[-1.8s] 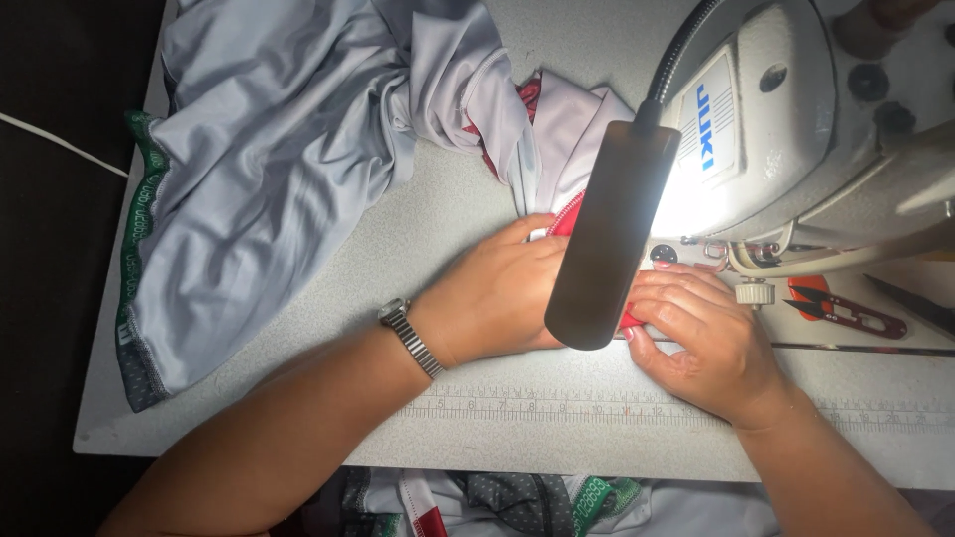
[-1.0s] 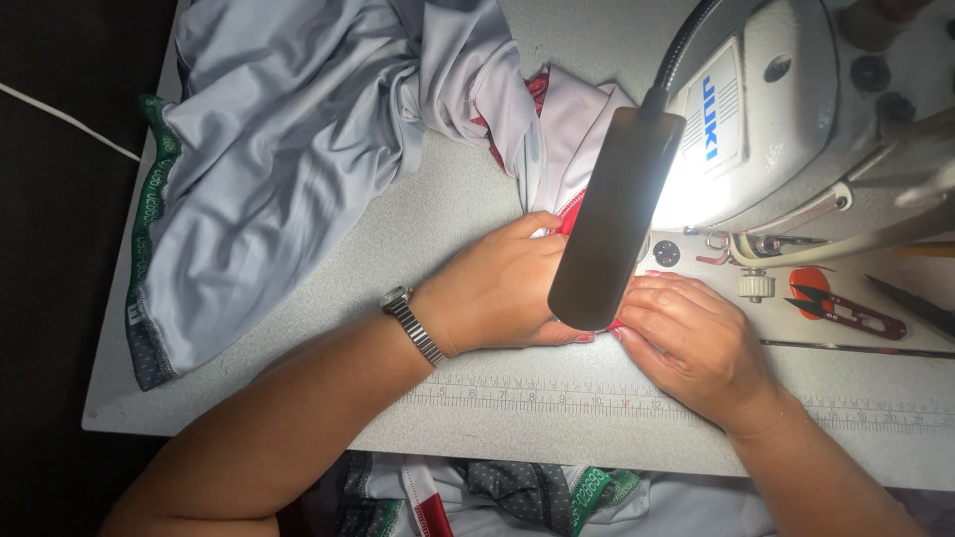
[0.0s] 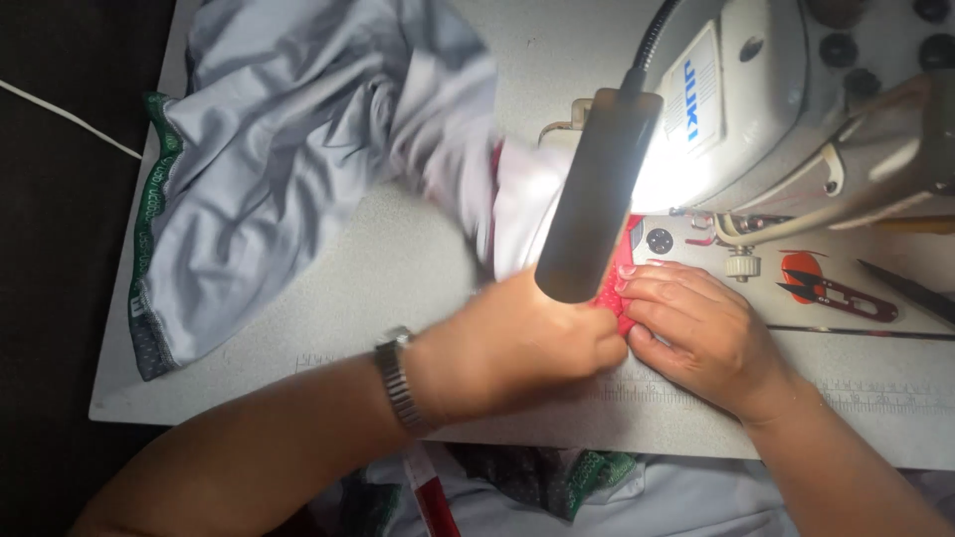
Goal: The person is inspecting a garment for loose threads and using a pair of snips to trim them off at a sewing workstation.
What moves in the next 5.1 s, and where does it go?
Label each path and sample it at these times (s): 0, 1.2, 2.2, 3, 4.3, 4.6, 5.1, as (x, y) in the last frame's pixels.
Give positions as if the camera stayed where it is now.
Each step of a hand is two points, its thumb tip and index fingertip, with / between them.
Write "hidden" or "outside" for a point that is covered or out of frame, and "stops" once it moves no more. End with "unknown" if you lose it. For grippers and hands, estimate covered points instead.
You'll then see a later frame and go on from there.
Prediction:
light gray jersey with red and green trim: (385, 142) (396, 176) (393, 162) (386, 163) (384, 143) (384, 160) (324, 215)
left hand: (636, 334)/(615, 306) (608, 368)/(592, 289) (586, 342)/(601, 301) (602, 317)/(585, 291) (567, 165)/(585, 103) (571, 172)/(560, 112) (433, 326)/(430, 334)
right hand: (624, 313)/(628, 311) (644, 303)/(633, 304) (637, 325)/(636, 325) (636, 291)/(624, 286) (763, 136)/(752, 119) (786, 132)/(774, 113) (668, 305)/(647, 276)

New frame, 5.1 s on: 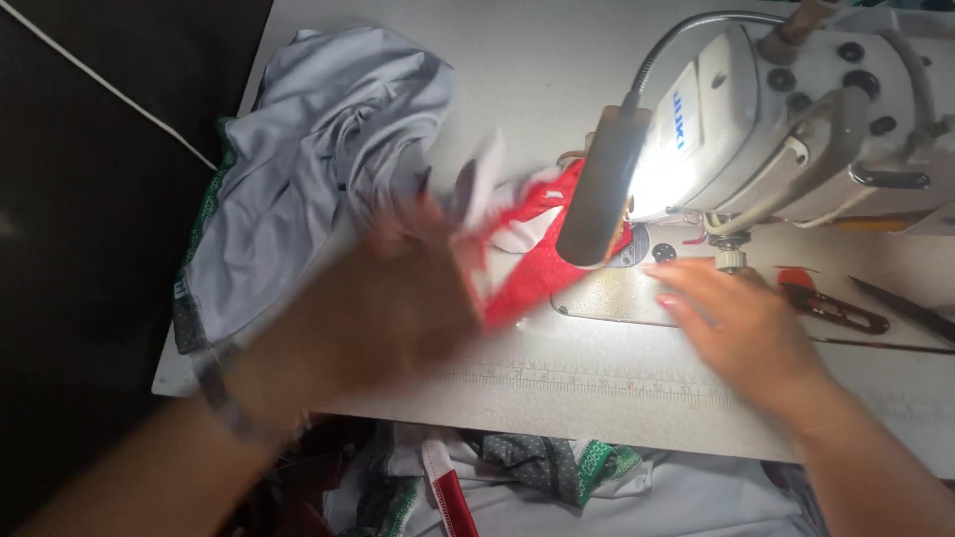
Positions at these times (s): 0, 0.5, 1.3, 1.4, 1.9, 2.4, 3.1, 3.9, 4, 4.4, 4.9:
light gray jersey with red and green trim: (385, 201) (395, 224) (394, 217) (392, 216) (387, 215) (389, 213) (397, 215) (396, 217) (396, 216) (398, 210) (406, 208)
left hand: (466, 299)/(465, 304) (601, 372)/(623, 277) (620, 373)/(594, 305) (620, 370)/(597, 298) (614, 361)/(606, 283) (612, 355)/(610, 273) (618, 394)/(597, 324) (624, 372)/(601, 304) (624, 367)/(599, 302) (618, 369)/(612, 288) (592, 313)/(594, 312)
right hand: (671, 302)/(651, 276) (631, 342)/(628, 333) (627, 339)/(628, 334) (626, 334)/(629, 331) (625, 319)/(621, 314) (628, 311)/(620, 306) (628, 350)/(630, 345) (630, 327)/(629, 322) (630, 324)/(628, 318) (633, 307)/(625, 302) (650, 332)/(635, 321)

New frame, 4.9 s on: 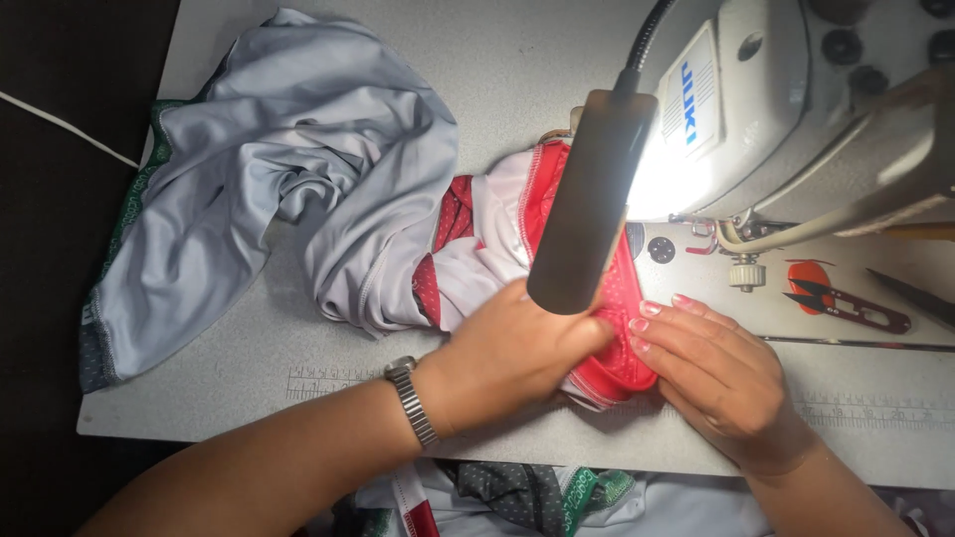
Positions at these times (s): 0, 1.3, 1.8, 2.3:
left hand: (588, 341)/(590, 339) (590, 376)/(612, 298) (590, 369)/(614, 288) (566, 338)/(612, 279)
right hand: (656, 363)/(639, 348) (650, 329)/(628, 334) (647, 322)/(621, 320) (641, 309)/(618, 305)

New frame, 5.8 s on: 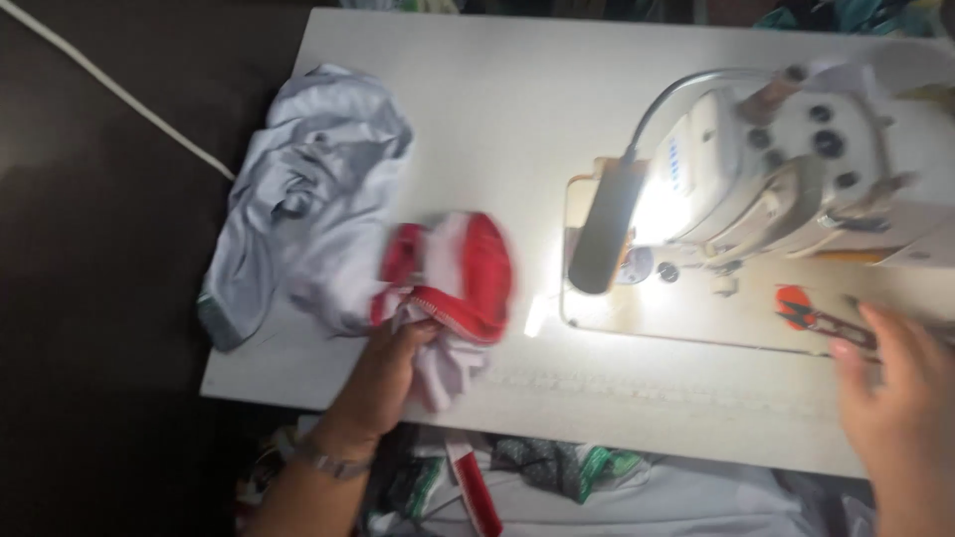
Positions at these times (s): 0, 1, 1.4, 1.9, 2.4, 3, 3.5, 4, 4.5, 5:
light gray jersey with red and green trim: (355, 246) (353, 275) (355, 275) (361, 280) (360, 282) (358, 281) (361, 281) (370, 279) (372, 278) (363, 273)
red-handled thread snips: (828, 324) (537, 371) (557, 359) (591, 394) (560, 415) (554, 411) (590, 399) (705, 306) (601, 353) (570, 355)
left hand: (428, 321)/(447, 320) (459, 338)/(469, 323) (499, 390)/(460, 353) (498, 411)/(504, 428) (504, 415)/(511, 438) (505, 419)/(508, 438) (486, 348)/(476, 373) (478, 336)/(471, 315) (460, 331)/(456, 321) (460, 352)/(384, 287)
right hand: (841, 340)/(864, 309) (526, 374)/(522, 373) (528, 360)/(525, 324) (584, 398)/(581, 385) (546, 425)/(551, 430) (543, 415)/(563, 437) (532, 412)/(550, 349) (660, 300)/(673, 312) (560, 344)/(558, 335) (531, 351)/(527, 325)

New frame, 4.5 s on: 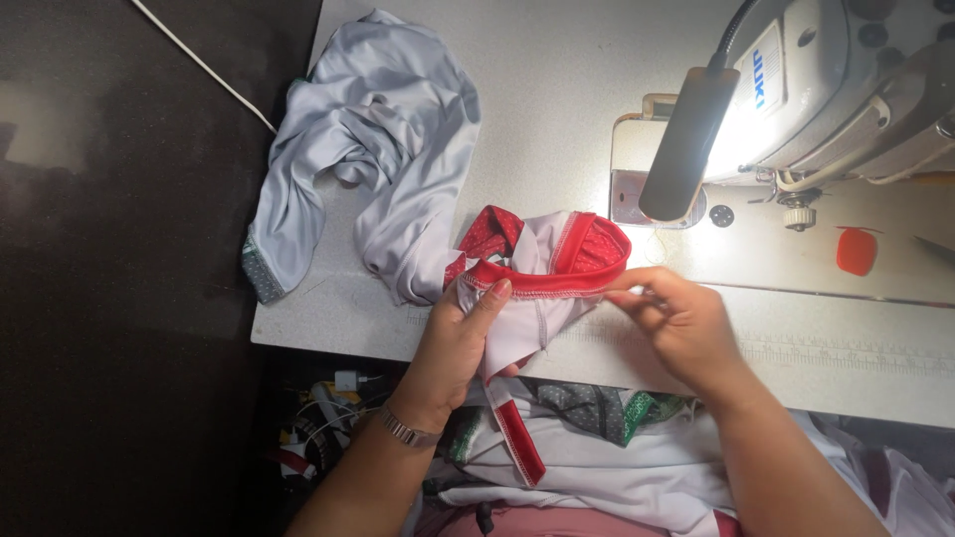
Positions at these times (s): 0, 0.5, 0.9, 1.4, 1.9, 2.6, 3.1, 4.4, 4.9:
light gray jersey with red and green trim: (415, 227) (409, 219) (404, 223) (405, 218) (404, 218) (408, 221) (411, 200) (416, 214) (425, 226)
red-handled thread snips: (654, 300) (621, 302) (630, 287) (596, 307) (589, 301) (614, 286) (618, 289) (779, 291) (733, 338)
left hand: (508, 279)/(499, 271) (509, 299)/(436, 228) (564, 292)/(563, 282) (539, 272)/(538, 268) (554, 285)/(549, 280) (550, 293)/(550, 279) (428, 230)/(427, 228) (621, 240)/(613, 241) (642, 298)/(613, 278)
right hand: (608, 292)/(606, 284) (579, 300)/(574, 273) (587, 286)/(588, 280) (579, 314)/(594, 292) (565, 300)/(579, 292) (609, 305)/(609, 276) (610, 302)/(616, 291) (740, 266)/(709, 260) (672, 318)/(688, 305)

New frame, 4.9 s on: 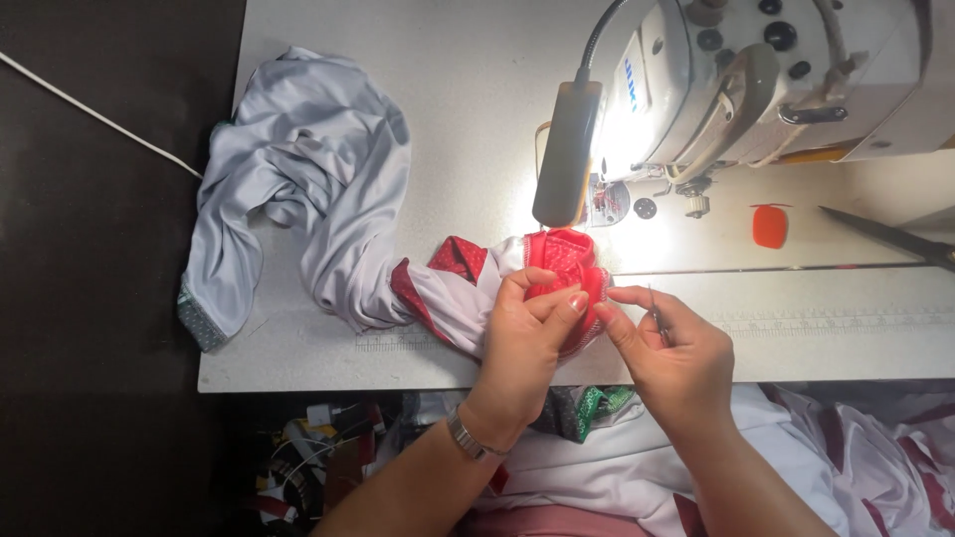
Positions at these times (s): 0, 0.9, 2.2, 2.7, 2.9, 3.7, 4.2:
red-handled thread snips: (661, 324) (631, 324) (542, 342) (537, 318) (537, 318) (546, 312) (544, 342)
left hand: (577, 297)/(551, 280) (582, 311)/(588, 278) (471, 299)/(464, 301) (484, 304)/(492, 311) (487, 305)/(490, 313) (482, 308)/(489, 323) (443, 333)/(398, 359)
right hand: (605, 312)/(619, 298) (619, 337)/(617, 316) (529, 356)/(532, 327) (534, 334)/(539, 308) (535, 336)/(540, 311) (543, 322)/(536, 306) (507, 352)/(526, 351)

